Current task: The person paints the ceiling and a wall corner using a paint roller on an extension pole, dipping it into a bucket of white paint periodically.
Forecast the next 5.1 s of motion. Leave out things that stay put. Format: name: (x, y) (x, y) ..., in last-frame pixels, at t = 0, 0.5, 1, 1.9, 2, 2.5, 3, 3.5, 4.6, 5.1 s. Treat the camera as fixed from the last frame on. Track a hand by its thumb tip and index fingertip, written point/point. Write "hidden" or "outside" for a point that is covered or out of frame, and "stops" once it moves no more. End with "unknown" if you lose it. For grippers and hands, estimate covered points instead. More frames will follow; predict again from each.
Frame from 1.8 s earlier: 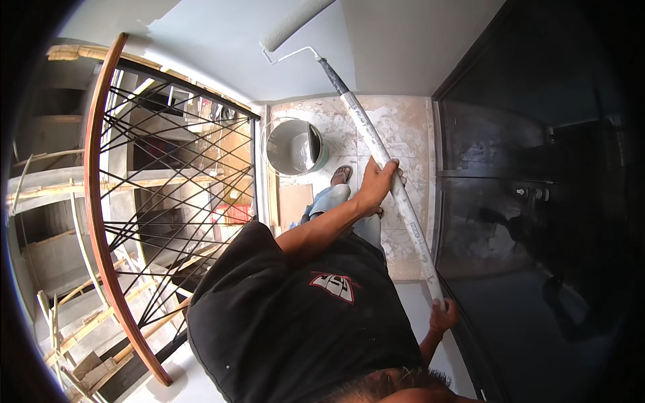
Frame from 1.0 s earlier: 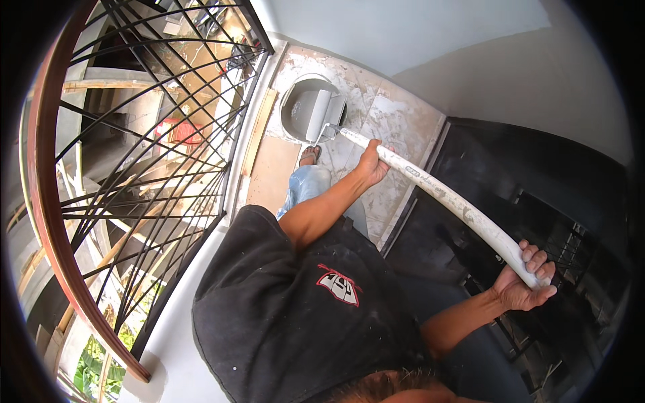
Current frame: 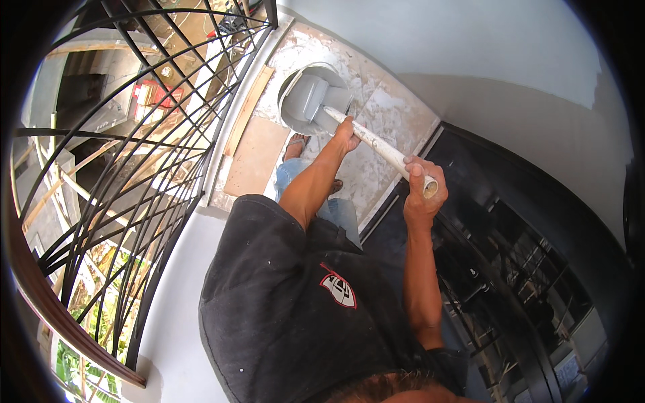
paint roller on white extension pole: (367, 137) (362, 137) (385, 146) (395, 135) (406, 147) (438, 227) (437, 248) (443, 268) (420, 219) (427, 211)
white paint bucket with handle: (313, 100) (313, 100) (313, 100) (310, 101) (311, 100) (343, 130) (371, 165) (384, 176) stops
left hand: (350, 115)/(356, 120) (340, 113)/(348, 119) (363, 121)/(373, 128) (308, 101)/(298, 96) (317, 116)/(309, 115) (360, 151)/(352, 147) (376, 180)/(373, 174) (387, 206)/(404, 196) (395, 200)/(403, 195) (399, 201)/(405, 194)
right hand: (412, 166)/(415, 168) (400, 163)/(405, 163) (450, 178)/(451, 185) (441, 194)/(443, 202) (438, 210)/(441, 218) (454, 284)/(452, 290) (447, 302)/(439, 305) (462, 326)/(451, 328) (453, 251)/(451, 254) (466, 239)/(465, 243)

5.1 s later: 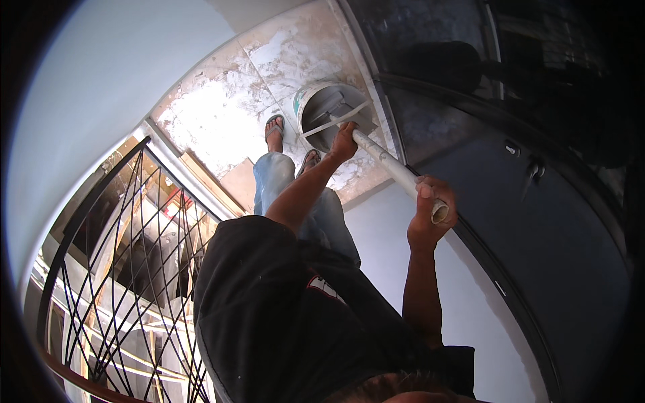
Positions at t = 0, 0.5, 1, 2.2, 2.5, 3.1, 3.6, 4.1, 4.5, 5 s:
paint roller on white extension pole: (375, 150) (389, 159) (381, 152) (416, 176) (398, 168) (403, 181) (421, 200) (425, 208) (404, 191) (409, 214)
left hand: (360, 140)/(358, 127) (369, 149)/(370, 136) (363, 141)/(363, 129) (389, 167)/(392, 151) (374, 152)/(376, 139) (376, 161)/(379, 149) (392, 178)/(398, 167) (401, 193)/(408, 182) (383, 174)/(385, 164) (388, 188)/(394, 175)
right hand: (423, 189)/(427, 194) (453, 212)/(456, 214) (444, 191)/(445, 203) (530, 257)/(517, 263) (473, 219)/(470, 230) (472, 248)/(469, 254) (504, 300)/(497, 301) (504, 322)/(500, 319) (467, 266)/(461, 269) (479, 314)/(471, 314)

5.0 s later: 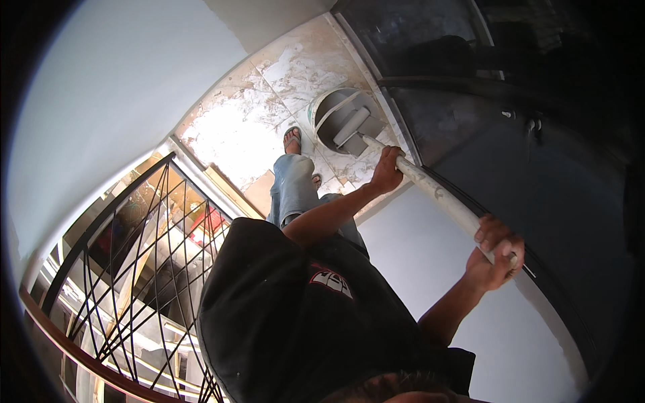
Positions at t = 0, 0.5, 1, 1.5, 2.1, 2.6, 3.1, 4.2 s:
paint roller on white extension pole: (417, 176) (436, 254) (405, 225) (305, 166) (269, 138) (274, 140) (275, 150) (271, 170)
left hand: (400, 169)/(403, 154) (422, 202)/(423, 201) (403, 200)/(398, 194) (301, 149)/(300, 146) (267, 130)/(267, 133) (268, 130)/(269, 132) (270, 141)/(272, 146) (289, 170)/(290, 179)
right hand: (505, 246)/(498, 253) (498, 385)/(488, 379) (460, 331)/(457, 324) (358, 268)/(364, 264) (308, 226)/(315, 228) (320, 221)/(328, 222) (330, 241)/(336, 239) (345, 255)/(351, 249)

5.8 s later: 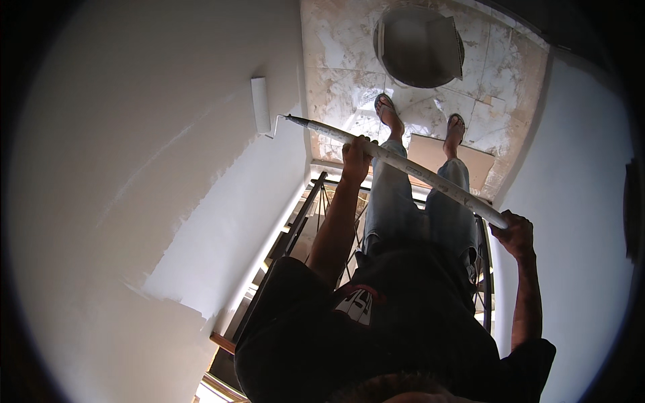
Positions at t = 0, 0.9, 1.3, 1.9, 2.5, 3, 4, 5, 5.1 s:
paint roller on white extension pole: (375, 151) (363, 126) (361, 129) (368, 129) (356, 161) (288, 211) (333, 145) (372, 113) (373, 108)
left hand: (358, 137)/(363, 140) (350, 110)/(354, 112) (352, 115)/(354, 116) (358, 116)/(361, 116) (361, 158)/(368, 161) (302, 230)/(305, 219) (349, 172)/(340, 154) (369, 104)/(374, 105) (366, 98)/(373, 100)
right hand: (492, 226)/(502, 220) (445, 194)/(454, 192) (453, 201)/(462, 198) (469, 201)/(479, 197) (514, 221)/(522, 216) (513, 225)/(522, 215) (552, 223)/(563, 220) (514, 192)/(528, 191) (503, 181)/(517, 181)

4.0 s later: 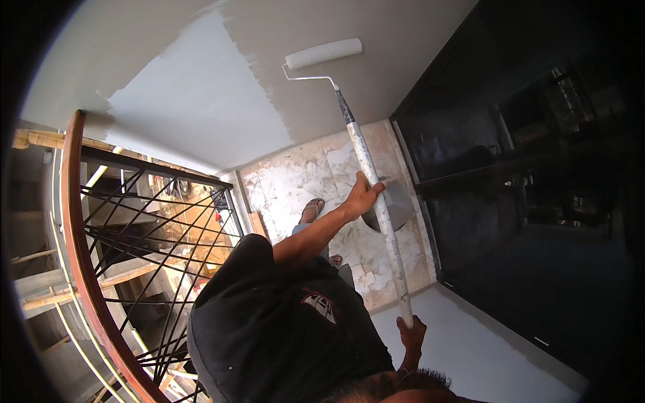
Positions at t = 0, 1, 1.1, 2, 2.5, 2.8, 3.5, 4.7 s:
paint roller on white extension pole: (369, 171) (347, 192) (347, 192) (317, 200) (315, 202) (314, 202) (311, 180) (315, 204)
left hand: (386, 181)/(375, 176) (354, 188)/(352, 192) (350, 185)/(349, 191) (317, 197)/(317, 201) (317, 202)/(317, 206) (317, 204)/(315, 209) (328, 193)/(317, 192) (324, 193)/(315, 193)
right hand: (399, 319)/(405, 324) (378, 295)/(385, 302) (374, 285)/(382, 293) (341, 271)/(348, 278) (338, 294)/(347, 300) (343, 311)/(352, 315) (341, 318)/(351, 319) (344, 319)/(351, 320)

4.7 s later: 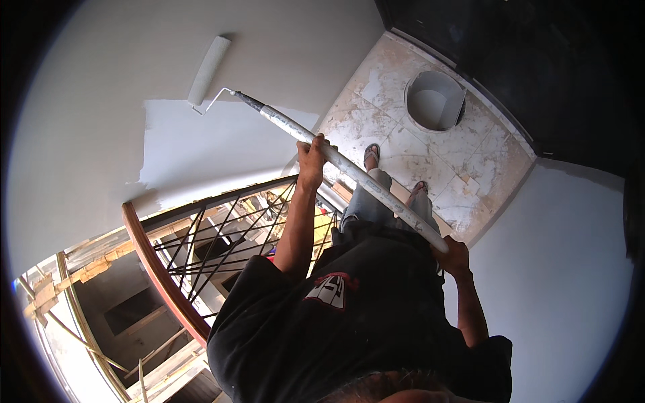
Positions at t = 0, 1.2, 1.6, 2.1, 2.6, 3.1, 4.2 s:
paint roller on white extension pole: (324, 149) (358, 149) (361, 148) (361, 152) (363, 151) (352, 153) (295, 126)
left hand: (320, 135)/(319, 139) (355, 144)/(357, 149) (358, 145)/(360, 149) (362, 148)/(362, 151) (362, 148)/(363, 151) (363, 153)/(367, 159) (312, 127)/(308, 133)
right hand: (432, 248)/(444, 247) (412, 214)/(423, 217) (409, 201)/(419, 202) (427, 216)/(434, 217) (418, 210)/(428, 211) (446, 246)/(453, 249) (434, 230)/(446, 227)

